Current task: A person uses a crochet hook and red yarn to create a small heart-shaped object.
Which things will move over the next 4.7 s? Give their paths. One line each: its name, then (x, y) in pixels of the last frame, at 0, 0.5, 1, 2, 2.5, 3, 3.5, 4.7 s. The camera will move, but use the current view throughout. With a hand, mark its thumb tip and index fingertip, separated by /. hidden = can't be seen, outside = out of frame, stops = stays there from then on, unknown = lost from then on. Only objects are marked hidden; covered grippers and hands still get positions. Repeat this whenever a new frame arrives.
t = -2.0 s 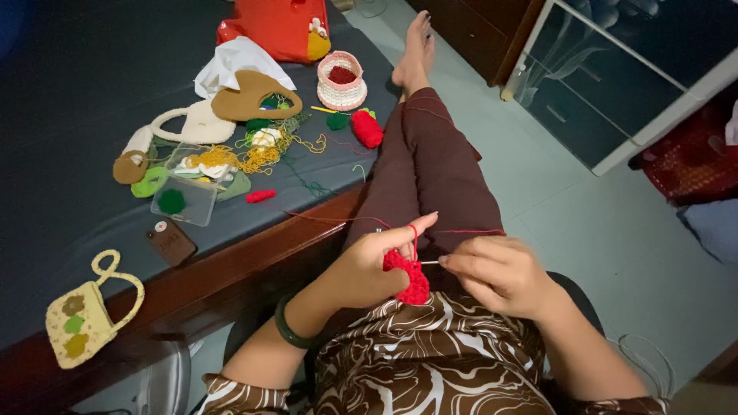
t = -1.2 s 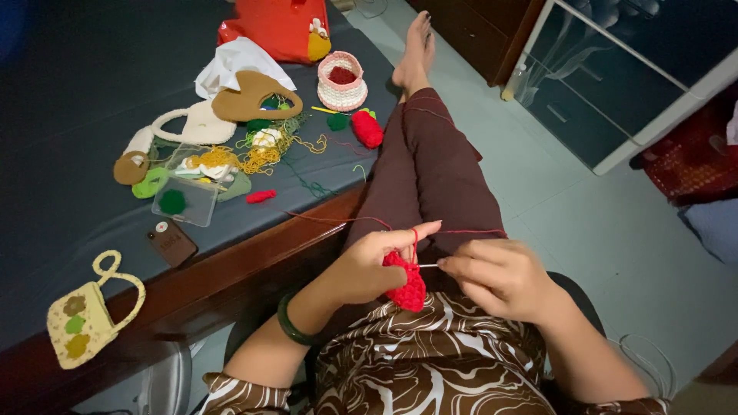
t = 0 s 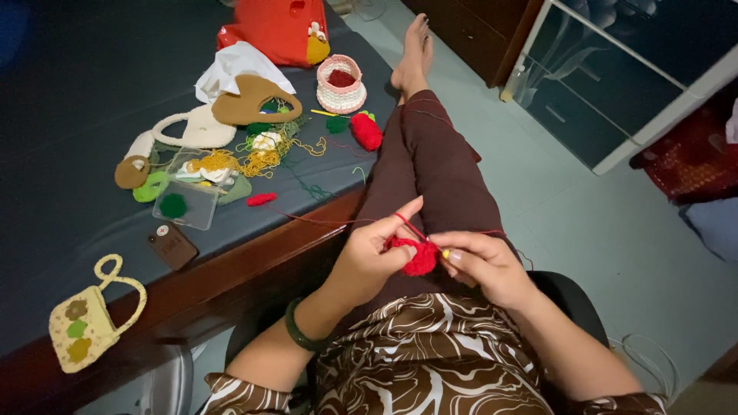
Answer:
red crochet piece: (416, 256) (411, 264) (429, 236) (420, 268) (416, 258) (415, 268) (411, 275) (419, 269)
left hand: (411, 251)/(422, 204) (414, 262)/(433, 221) (425, 245)/(412, 201) (421, 262)/(430, 234) (422, 254)/(415, 212) (418, 260)/(424, 217) (412, 266)/(427, 229) (416, 268)/(428, 226)
right hand: (453, 256)/(433, 240) (471, 270)/(438, 262) (450, 248)/(442, 232) (451, 261)/(425, 248) (442, 253)/(436, 237) (458, 253)/(450, 250) (461, 262)/(450, 257) (455, 261)/(447, 257)

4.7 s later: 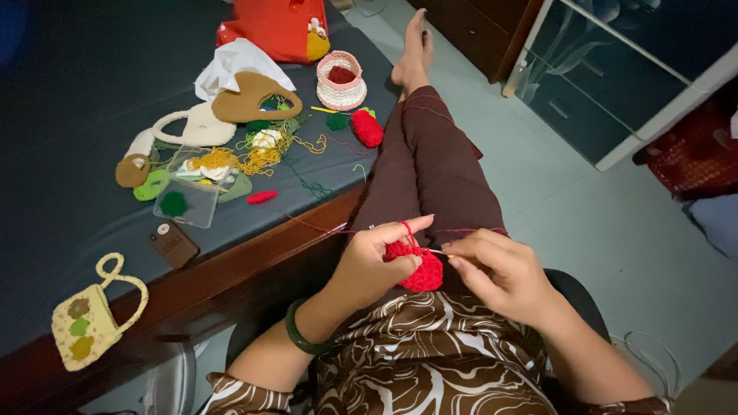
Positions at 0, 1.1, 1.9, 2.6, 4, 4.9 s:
red crochet piece: (419, 267) (424, 246) (412, 273) (419, 252) (414, 250) (413, 263)
yellow-handled crochet hook: (443, 254) (438, 252) (454, 263) (432, 246) (434, 244) (443, 251)
left hand: (415, 266)/(428, 224) (422, 251)/(436, 225) (415, 271)/(436, 236) (419, 254)/(414, 210) (422, 249)/(417, 209) (414, 255)/(416, 213)
right hand: (454, 259)/(446, 255) (446, 254)/(427, 231) (467, 272)/(435, 267) (435, 252)/(423, 239) (434, 251)/(430, 231) (452, 254)/(443, 247)

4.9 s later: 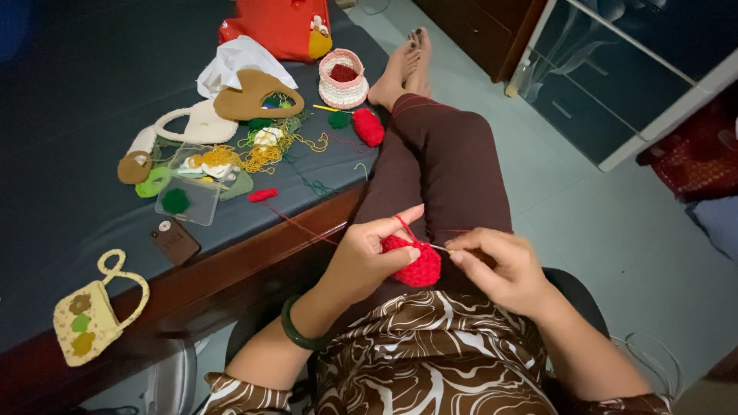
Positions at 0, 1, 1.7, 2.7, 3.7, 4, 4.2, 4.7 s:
red crochet piece: (415, 263) (419, 256) (408, 271) (411, 275) (418, 272) (416, 270) (414, 272) (411, 278)
yellow-handled crochet hook: (445, 250) (438, 242) (439, 246) (435, 259) (444, 258) (444, 259) (442, 258) (442, 266)
left hand: (416, 254)/(418, 213) (422, 251)/(416, 210) (415, 255)/(419, 209) (417, 258)/(428, 253) (423, 243)/(429, 211) (419, 237)/(426, 206) (416, 239)/(423, 210) (417, 248)/(426, 217)
right hand: (454, 254)/(446, 246) (442, 252)/(437, 236) (461, 253)/(447, 250) (447, 258)/(427, 251) (452, 257)/(432, 238) (451, 259)/(429, 234) (451, 260)/(429, 238) (451, 267)/(429, 250)

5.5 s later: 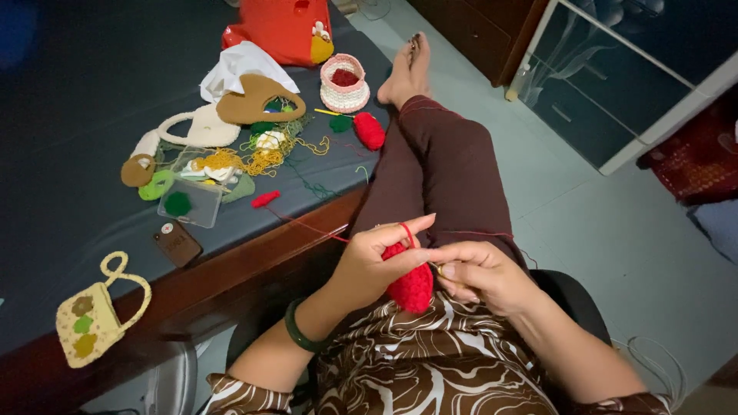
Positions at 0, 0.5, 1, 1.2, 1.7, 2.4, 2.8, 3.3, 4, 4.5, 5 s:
red crochet piece: (409, 280) (416, 272) (426, 240) (414, 261) (410, 268) (397, 293) (407, 286) (415, 268) (401, 287) (394, 292) (390, 289)
yellow-handled crochet hook: (438, 269) (445, 262) (441, 254) (437, 245) (436, 239) (438, 262) (438, 263) (438, 245) (430, 246) stops
left hand: (430, 255)/(433, 219) (432, 269)/(431, 218) (428, 247)/(434, 214) (426, 248)/(415, 200) (420, 256)/(410, 201) (408, 262)/(419, 212) (415, 270)/(436, 227) (425, 250)/(422, 204) (416, 259)/(431, 215) (405, 267)/(435, 225) (399, 265)/(432, 227)
right hand: (447, 271)/(427, 253) (447, 259)/(428, 240) (446, 251)/(432, 232) (443, 251)/(441, 226) (453, 250)/(443, 242) (453, 264)/(443, 265) (448, 267)/(426, 258) (443, 253)/(436, 236) (450, 255)/(434, 247) (447, 260)/(431, 255) (448, 259)/(433, 256)

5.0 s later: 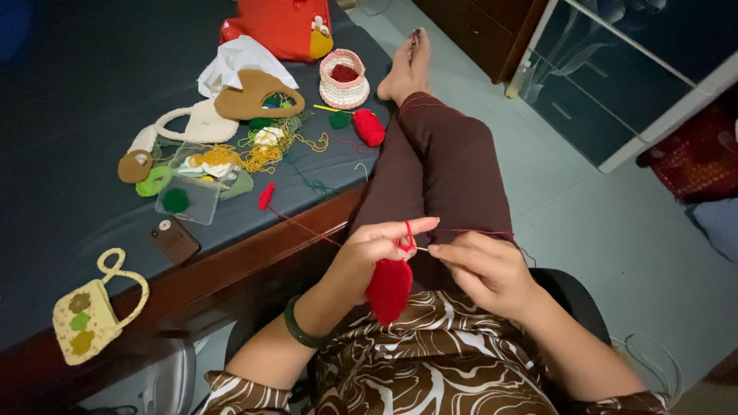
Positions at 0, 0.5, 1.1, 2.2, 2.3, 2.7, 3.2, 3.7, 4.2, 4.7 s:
red crochet piece: (390, 287) (423, 266) (418, 258) (418, 259) (417, 260) (417, 261) (417, 251) (423, 242) (417, 243) (412, 242)
yellow-handled crochet hook: (428, 249) (450, 255) (448, 250) (443, 249) (442, 249) (442, 245) (442, 243) (441, 241) (450, 237) (437, 239)
left hand: (399, 263)/(433, 225) (427, 249)/(430, 217) (412, 258)/(422, 212) (410, 258)/(423, 214) (411, 257)/(425, 214) (410, 260)/(425, 217) (415, 259)/(430, 235) (411, 251)/(432, 222) (414, 243)/(413, 197) (420, 246)/(424, 215)
right hand: (448, 257)/(433, 254) (435, 274)/(433, 261) (453, 268)/(440, 261) (443, 264)/(439, 262) (443, 263)/(438, 260) (453, 250)/(433, 232) (450, 249)/(431, 236) (448, 244)/(429, 228) (456, 243)/(440, 226) (469, 253)/(437, 242)

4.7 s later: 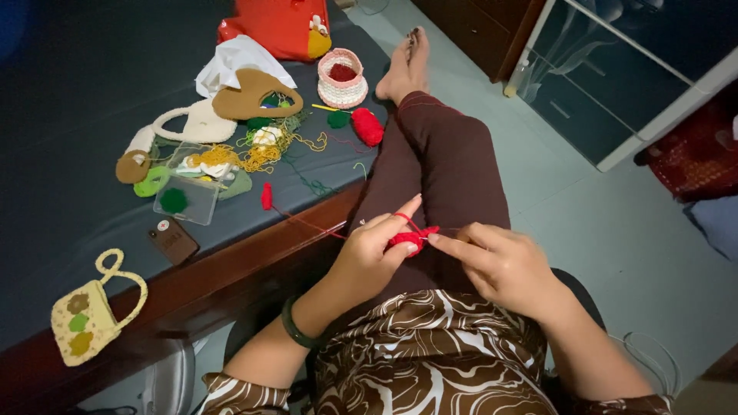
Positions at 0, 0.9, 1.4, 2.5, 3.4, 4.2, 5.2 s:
red crochet piece: (411, 241) (411, 238) (407, 249) (410, 259) (405, 272) (416, 264) (405, 255)
yellow-handled crochet hook: (436, 239) (448, 233) (438, 249) (434, 240) (436, 251) (435, 253) (425, 252)
left hand: (418, 246)/(423, 214) (418, 246)/(412, 195) (413, 246)/(420, 236) (405, 255)/(423, 229) (394, 260)/(422, 246) (411, 258)/(427, 240) (410, 255)/(428, 230)
right hand: (468, 252)/(436, 241) (456, 242)/(431, 232) (448, 251)/(429, 242) (452, 249)/(442, 244) (449, 254)/(439, 253) (441, 256)/(420, 244) (462, 260)/(429, 252)

